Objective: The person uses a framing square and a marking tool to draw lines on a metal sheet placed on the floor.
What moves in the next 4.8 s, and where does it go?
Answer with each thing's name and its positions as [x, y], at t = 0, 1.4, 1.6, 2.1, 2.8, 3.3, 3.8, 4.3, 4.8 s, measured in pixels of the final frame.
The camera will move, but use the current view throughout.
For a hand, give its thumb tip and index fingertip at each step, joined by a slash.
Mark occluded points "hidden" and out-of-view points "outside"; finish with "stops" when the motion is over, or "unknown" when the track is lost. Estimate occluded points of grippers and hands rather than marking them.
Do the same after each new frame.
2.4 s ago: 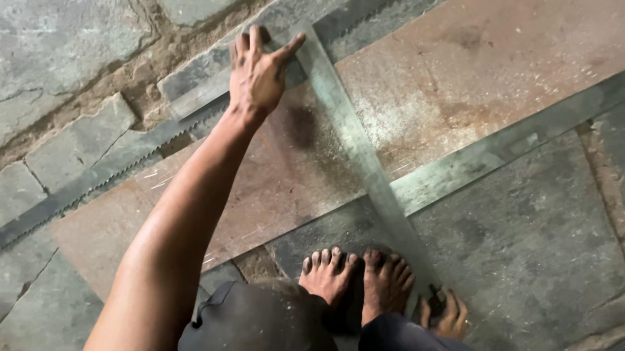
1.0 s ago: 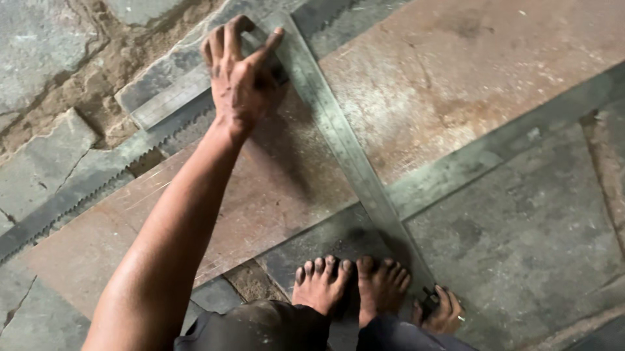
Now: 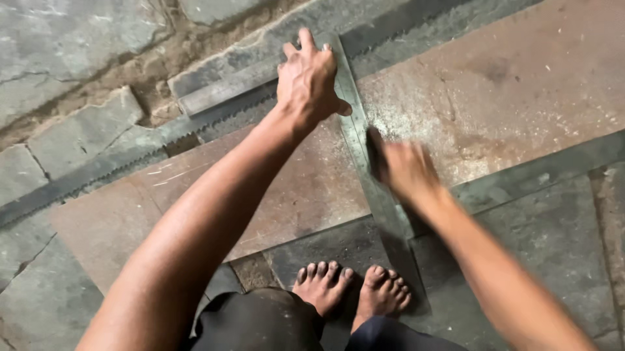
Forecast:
L-shaped steel framing square: [366, 156] [376, 146] [372, 140] [378, 151] [377, 163] [372, 150] [472, 169] [227, 216] [227, 137]
small dark marking tool: [374, 148] hidden hidden [441, 314] [426, 241] [410, 232] [352, 213] [266, 185] [298, 106]
left hand: [346, 113]/[323, 67] [317, 80]/[337, 33] [319, 77]/[335, 30] [330, 77]/[339, 36] [351, 107]/[327, 44] [350, 100]/[325, 40] [497, 69]/outside [207, 250]/[185, 230] [188, 167]/[178, 137]
right hand: [385, 151]/[379, 145] [304, 287]/[300, 256] [301, 286]/[294, 256] [420, 305]/[442, 292] [437, 243]/[435, 231] [415, 226]/[408, 199] [454, 243]/[445, 258] [255, 219]/[253, 176] [274, 127]/[293, 92]

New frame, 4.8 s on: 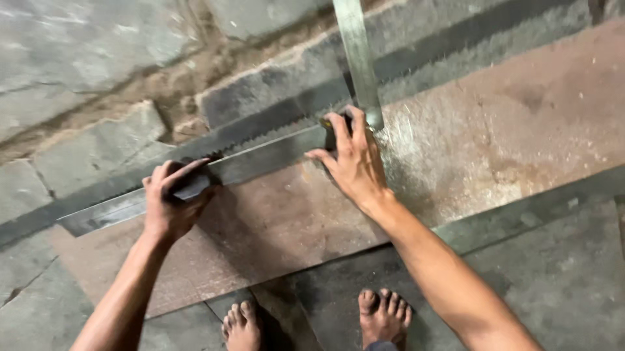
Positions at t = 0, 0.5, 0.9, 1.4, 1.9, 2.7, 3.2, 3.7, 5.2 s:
L-shaped steel framing square: [259, 162] [265, 161] [233, 176] [156, 198] [142, 205] [136, 208] [118, 217] [115, 214] [186, 243]
small dark marking tool: [334, 132] [337, 132] [346, 132] [275, 202] [118, 248] [153, 285] [209, 178] [202, 181] hidden
left hand: [215, 192]/[206, 161] [224, 190]/[217, 159] [71, 196]/[74, 209] [65, 200]/[74, 212] [64, 196]/[78, 207] [56, 195]/[72, 204] outside outside/[7, 244] [46, 269]/[61, 281]
right hand: [307, 152]/[330, 117] [313, 155]/[335, 117] [327, 151]/[349, 118] [269, 234]/[257, 215] [113, 244]/[105, 234] [143, 309]/[160, 291] [202, 199]/[208, 169] [195, 201]/[200, 178] outside

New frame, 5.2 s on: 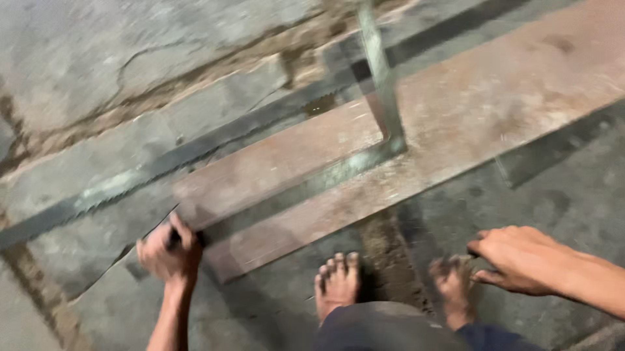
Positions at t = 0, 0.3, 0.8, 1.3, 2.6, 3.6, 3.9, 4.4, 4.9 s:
L-shaped steel framing square: [298, 192] [354, 188] [388, 181] [385, 182] [357, 200] [332, 206] stops
small dark marking tool: hidden [449, 181] [453, 149] [451, 149] [307, 279] [300, 305] [311, 304] [289, 265] [292, 244]
left hand: [178, 216]/[186, 231] [254, 209]/[257, 228] [281, 197]/[280, 216] [286, 200]/[277, 212] [238, 246]/[239, 235] [234, 244]/[232, 233] [243, 254]/[230, 239] stops
right hand: [481, 282]/[480, 256] [443, 203]/[443, 178] [433, 168]/[447, 141] [433, 167]/[445, 140] [297, 284]/[293, 270] [294, 324]/[300, 315] [304, 317]/[307, 308] [276, 267]/[274, 256] [288, 245]/[292, 241]

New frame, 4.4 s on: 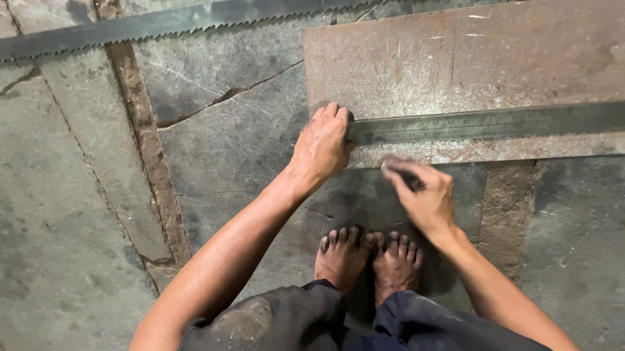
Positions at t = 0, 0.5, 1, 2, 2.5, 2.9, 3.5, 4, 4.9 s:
L-shaped steel framing square: [498, 124] [494, 124] [564, 183] [409, 135] [407, 141] [411, 136] [409, 137] [413, 142] [420, 140]
small dark marking tool: [405, 176] [395, 160] [521, 217] [461, 287] [439, 314] [442, 312] [440, 313] [486, 204] [482, 283]
left hand: [350, 148]/[343, 124] [349, 147]/[342, 125] [398, 242]/[396, 232] [345, 120]/[346, 90] [359, 32]/[403, 9] [368, 27]/[407, 12] [358, 36]/[401, 18] [361, 41]/[406, 15] [383, 47]/[401, 6]
right hand: [389, 173]/[390, 160] [390, 160]/[395, 157] [493, 204]/[507, 202] [453, 251]/[470, 234] [417, 298]/[445, 298] [421, 295]/[450, 295] [423, 297]/[448, 295] [476, 206]/[472, 193] [469, 275]/[481, 261]

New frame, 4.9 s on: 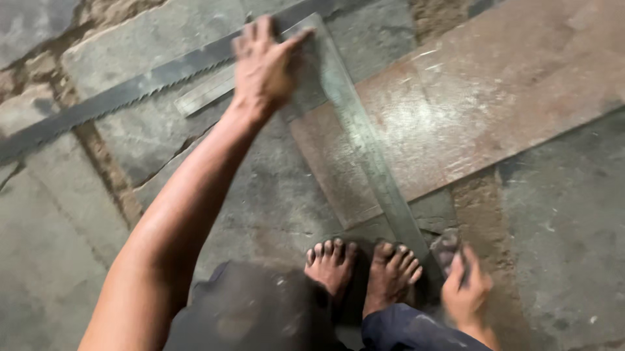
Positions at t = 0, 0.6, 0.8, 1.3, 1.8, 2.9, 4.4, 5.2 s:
L-shaped steel framing square: [363, 141] [365, 138] [368, 134] [365, 132] [372, 138] [366, 138] [560, 21] [544, 30]
small dark marking tool: [463, 263] [452, 300] [452, 301] [451, 297] [452, 296] [377, 112] [498, 262] outside
left hand: [302, 68]/[306, 29] [292, 45]/[312, 25] [291, 54]/[317, 23] [289, 54]/[317, 20] [289, 53]/[319, 28] [342, 99]/[313, 17] [533, 62]/[491, 37] [508, 54]/[489, 23]
right hand: [450, 258]/[456, 242] [429, 288]/[454, 280] [429, 289]/[455, 282] [428, 289]/[453, 280] [427, 289]/[451, 278] [386, 119]/[378, 92] [493, 251]/[478, 242] outside

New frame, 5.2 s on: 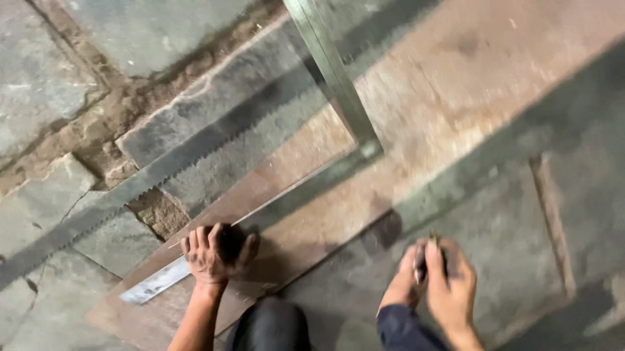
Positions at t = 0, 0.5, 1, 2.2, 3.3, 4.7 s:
L-shaped steel framing square: [283, 205] [272, 221] [316, 190] [316, 194] [321, 190] [322, 184]
small dark marking tool: [430, 255] [365, 219] [406, 295] [410, 201] [407, 248] [423, 154]
left hand: [252, 237]/[225, 222] [251, 245]/[221, 229] [293, 220]/[255, 217] [298, 224]/[278, 207] [299, 224]/[282, 205] [298, 220]/[280, 201]
right hand: [437, 251]/[430, 249] [358, 224]/[360, 223] [399, 302]/[388, 291] [398, 208]/[391, 194] [408, 271]/[406, 258] [408, 149]/[407, 141]

